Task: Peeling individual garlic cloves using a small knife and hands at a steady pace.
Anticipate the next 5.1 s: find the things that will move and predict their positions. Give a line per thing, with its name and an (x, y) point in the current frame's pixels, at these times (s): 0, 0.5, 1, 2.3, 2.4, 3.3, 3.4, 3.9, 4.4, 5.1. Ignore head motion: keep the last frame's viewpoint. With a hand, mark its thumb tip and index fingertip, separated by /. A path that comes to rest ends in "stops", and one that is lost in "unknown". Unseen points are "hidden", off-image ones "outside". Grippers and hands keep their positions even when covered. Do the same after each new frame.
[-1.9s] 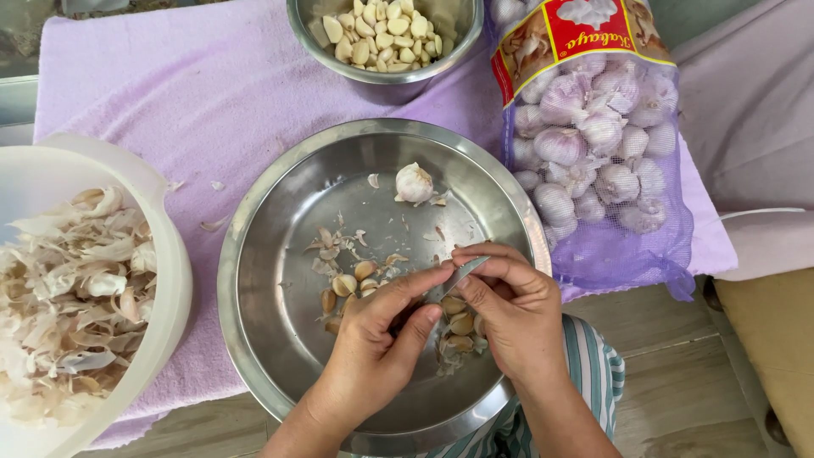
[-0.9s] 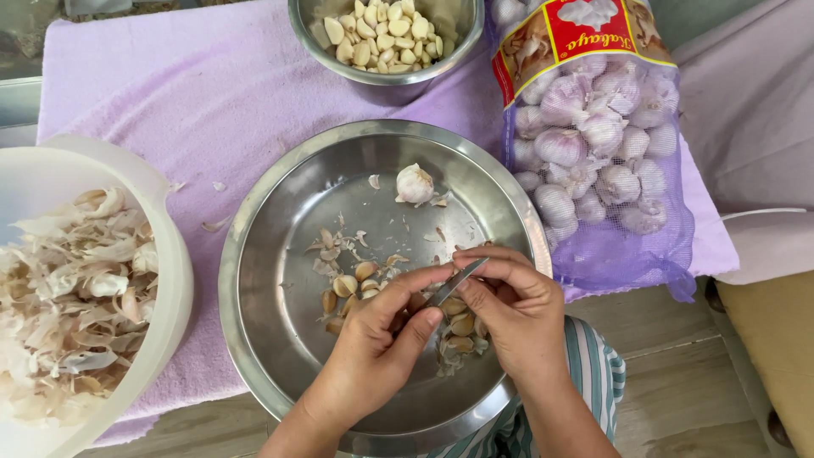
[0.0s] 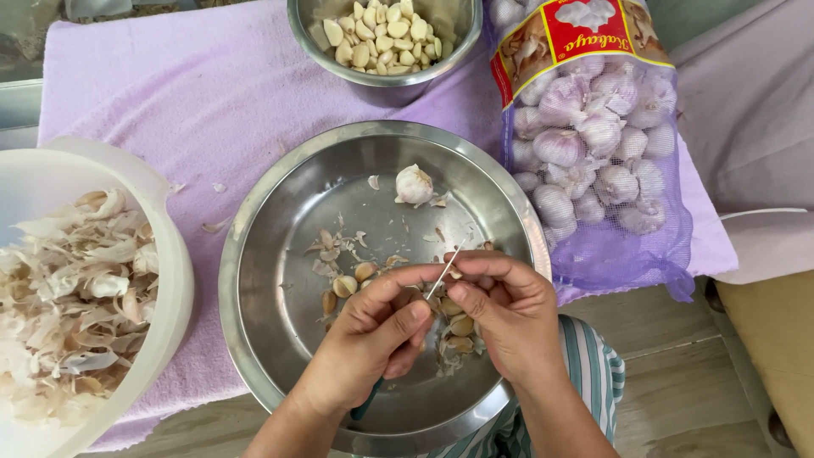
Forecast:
small knife with teal handle: (427, 298) (436, 302) (438, 304) (438, 294) (438, 294) (385, 273) (371, 270) (355, 265) (416, 290) (418, 297)
garlic clove: (454, 274) (457, 274) (462, 274) (462, 263) (462, 263) (425, 62) hidden hidden hidden hidden
unpeeled garlic clove cluster: hidden hidden hidden hidden hidden (407, 295) (407, 295) (404, 288) (406, 276) (411, 254)
left hand: (423, 307)/(442, 271) (438, 316)/(451, 264) (437, 315)/(456, 273) (436, 313)/(453, 271) (436, 310)/(453, 270) (385, 278)/(389, 244) (371, 275)/(372, 244) (355, 262)/(356, 225) (420, 302)/(423, 255) (424, 308)/(432, 263)
right hand: (452, 293)/(461, 265) (468, 280)/(468, 253) (467, 285)/(468, 261) (465, 284)/(490, 226) (467, 282)/(489, 225) (437, 84)/(433, 36) (422, 54)/outside (426, 279)/(410, 281) (435, 254)/(420, 225) (441, 263)/(425, 243)

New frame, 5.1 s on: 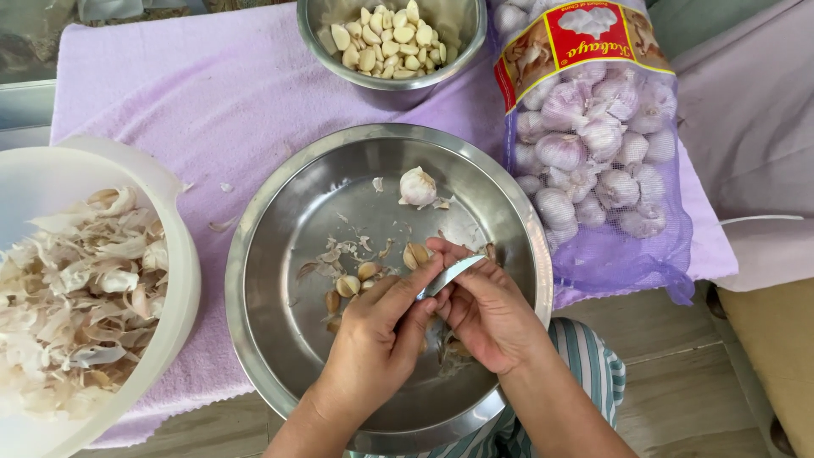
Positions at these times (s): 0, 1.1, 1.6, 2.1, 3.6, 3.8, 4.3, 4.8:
small knife with teal handle: (422, 294) (423, 286) (405, 283) (434, 292) stops
slim garlic clove: hidden (443, 269) (467, 255) (455, 261) hidden hidden hidden (457, 269)
left hand: (429, 305)/(437, 261) (418, 296)/(430, 257) (402, 293)/(415, 252) (439, 306)/(448, 260) (441, 310)/(451, 268) (441, 310)/(452, 270) (431, 304)/(449, 272) (431, 302)/(448, 268)
right hand: (445, 262)/(429, 243) (436, 285)/(430, 244) (466, 262)/(457, 242) (447, 272)/(446, 247) (459, 276)/(454, 258) (463, 280)/(457, 261) (457, 280)/(454, 262) (455, 278)/(455, 261)

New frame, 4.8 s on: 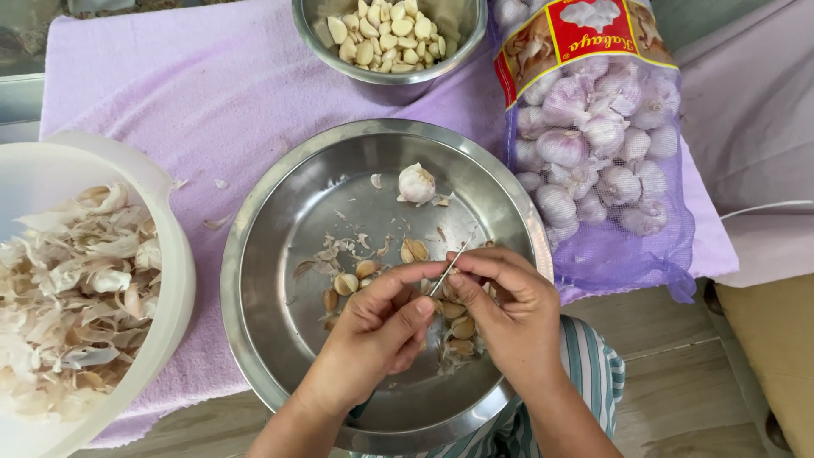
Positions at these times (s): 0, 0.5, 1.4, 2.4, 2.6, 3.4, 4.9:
small knife with teal handle: (431, 294) (412, 285) (422, 296) (447, 300) (450, 298) (431, 296) (439, 304)
slim garlic clove: (454, 270) (458, 266) (458, 273) (469, 271) stops
left hand: (428, 303)/(445, 268) (407, 294)/(422, 257) (417, 303)/(434, 265) (443, 314)/(460, 272) (442, 316)/(459, 274) (428, 305)/(451, 270) (437, 313)/(460, 272)
right hand: (453, 279)/(453, 261) (463, 279)/(465, 262) (458, 286)/(456, 263) (480, 277)/(470, 254) (482, 276)/(469, 254) (479, 280)/(471, 257) (482, 282)/(478, 263)

